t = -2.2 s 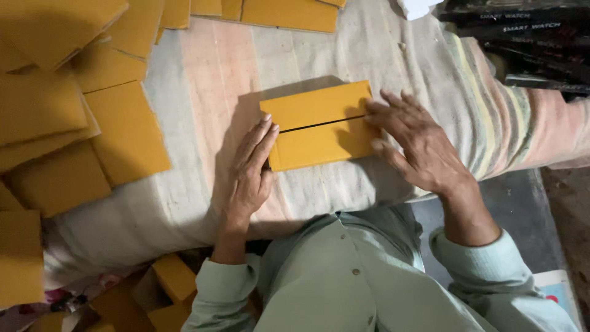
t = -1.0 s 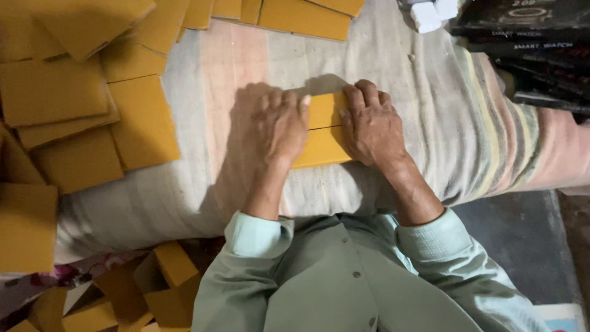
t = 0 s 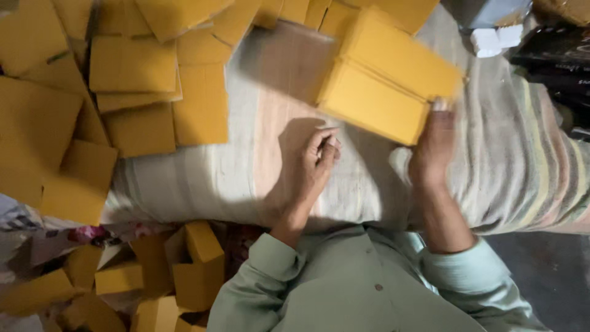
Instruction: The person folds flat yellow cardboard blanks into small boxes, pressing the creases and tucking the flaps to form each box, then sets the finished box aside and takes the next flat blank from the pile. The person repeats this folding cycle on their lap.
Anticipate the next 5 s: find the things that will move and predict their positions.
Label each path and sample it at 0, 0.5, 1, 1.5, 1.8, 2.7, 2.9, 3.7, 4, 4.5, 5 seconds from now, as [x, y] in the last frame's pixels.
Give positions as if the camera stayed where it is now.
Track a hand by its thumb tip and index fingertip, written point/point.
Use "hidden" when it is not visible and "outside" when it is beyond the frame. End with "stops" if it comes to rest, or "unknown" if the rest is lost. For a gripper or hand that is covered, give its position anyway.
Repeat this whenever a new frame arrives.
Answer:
yellow foldable cardboard box blank: [336, 20] [336, 20] [336, 20] [360, 29] [384, 102] [381, 103] [374, 108] [372, 140] [360, 146] [380, 128] [393, 129]
left hand: [332, 140]/[333, 131] [316, 114]/[319, 106] [319, 18]/[330, 23] [344, 30]/[346, 35] [334, 163]/[334, 184] [258, 101]/[285, 71] [262, 106]/[272, 74] [313, 111]/[265, 85] [312, 123]/[261, 95] [314, 123]/[298, 77] [331, 196]/[293, 113]
right hand: [427, 118]/[441, 92] [355, 151]/[350, 130] [380, 138]/[383, 127] [427, 129]/[450, 108] [449, 133]/[481, 114] [485, 123]/[487, 88] [454, 126]/[488, 86] [484, 130]/[485, 117] [377, 136]/[386, 121] [422, 71]/[432, 57] [535, 162]/[514, 118]

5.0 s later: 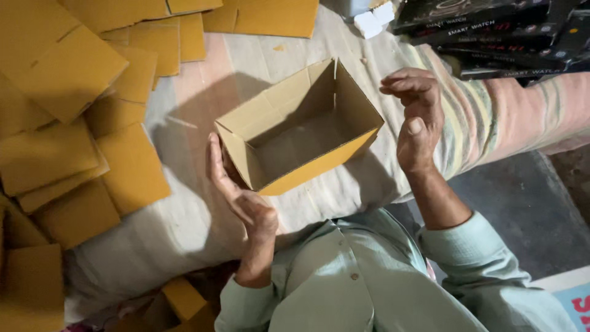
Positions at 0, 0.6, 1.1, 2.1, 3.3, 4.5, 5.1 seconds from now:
left hand: [268, 206]/[211, 146] [279, 153]/[258, 129] [264, 149]/[234, 113] [276, 114]/[263, 100] [275, 105]/[271, 110] [271, 110]/[266, 109] [275, 106]/[271, 95]
right hand: [416, 116]/[395, 84] [339, 132]/[353, 113] [313, 126]/[326, 68] [300, 120]/[300, 87] [284, 113]/[287, 102] [300, 99]/[308, 94] [297, 178]/[283, 103]

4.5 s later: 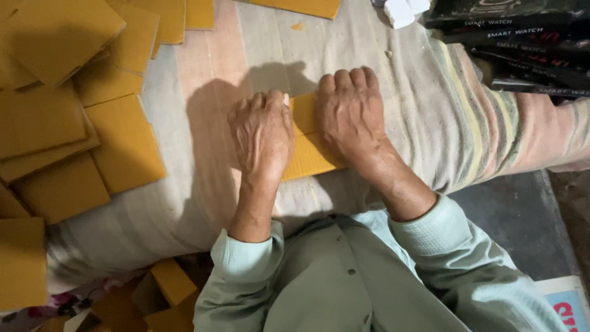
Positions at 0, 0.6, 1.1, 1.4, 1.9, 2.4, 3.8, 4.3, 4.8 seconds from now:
left hand: [286, 108]/[280, 106] [291, 106]/[288, 92] [298, 158]/[294, 117] [305, 180]/[267, 120] [298, 179]/[264, 127] [303, 182]/[270, 134] [300, 127]/[289, 92] [293, 107]/[289, 101] [298, 106]/[287, 106]
right hand: [319, 100]/[328, 94] [306, 184]/[301, 103] [308, 176]/[307, 117] [330, 172]/[344, 100] [344, 175]/[348, 107] [351, 165]/[351, 116] [317, 126]/[325, 92] [303, 111]/[303, 96] [307, 105]/[325, 98]

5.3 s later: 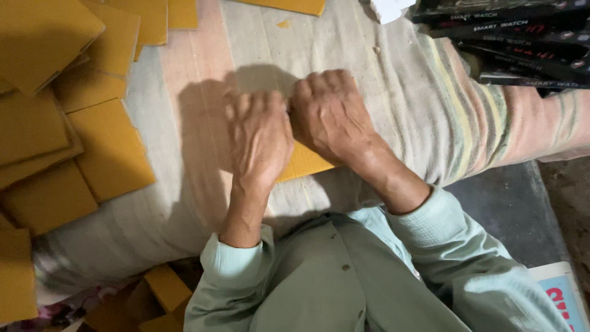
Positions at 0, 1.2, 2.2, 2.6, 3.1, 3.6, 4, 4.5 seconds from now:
left hand: [285, 108]/[278, 104] [290, 113]/[284, 107] [294, 115]/[287, 81] [302, 178]/[268, 121] [300, 182]/[274, 136] [294, 181]/[249, 128] [289, 110]/[276, 84] [285, 115]/[277, 97]
right hand: [292, 107]/[305, 97] [293, 113]/[300, 99] [305, 186]/[301, 111] [340, 175]/[339, 97] [341, 168]/[336, 114] [324, 174]/[334, 106] [286, 131]/[285, 86] [287, 123]/[290, 94]

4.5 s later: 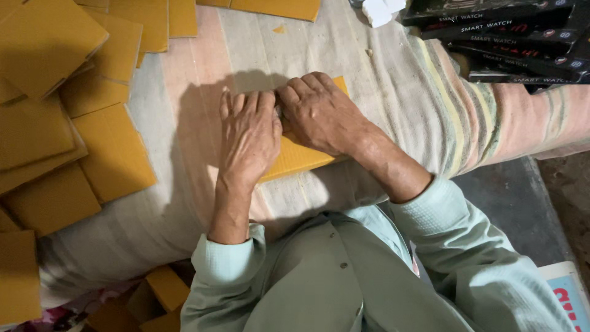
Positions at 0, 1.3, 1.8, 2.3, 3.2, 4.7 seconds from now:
yellow foldable cardboard box blank: [288, 131] [290, 130] [298, 148] [295, 129] [289, 127] [294, 132]
left hand: [280, 113]/[271, 96] [240, 127]/[230, 120] [263, 154]/[256, 130] [299, 200]/[243, 151] [271, 144]/[224, 109] [282, 108]/[280, 109]
right hand: [281, 120]/[283, 93] [325, 105]/[333, 84] [331, 133]/[336, 105] [338, 140]/[350, 89] [333, 129]/[359, 84] [291, 112]/[295, 102]

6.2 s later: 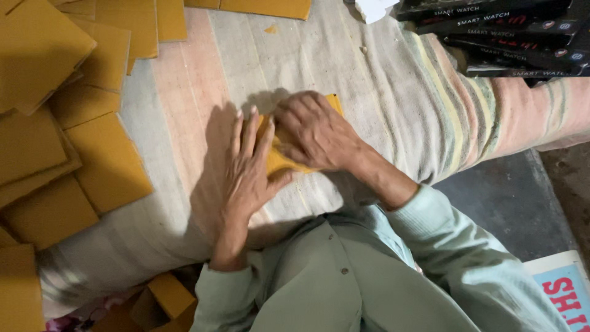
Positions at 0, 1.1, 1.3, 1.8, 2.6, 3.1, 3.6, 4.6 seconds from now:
left hand: [300, 172]/[270, 117] [299, 173]/[277, 117] [288, 179]/[261, 124] [293, 179]/[269, 128] [275, 130]/[255, 106] [264, 105]/[255, 111] [271, 110]/[266, 109] [268, 107]/[264, 116]
right hand: [281, 149]/[276, 108] [292, 180]/[282, 110] [323, 177]/[305, 107] [314, 174]/[297, 114] [304, 127]/[312, 91] [294, 112]/[297, 93] [275, 118]/[281, 106] [288, 108]/[301, 107]

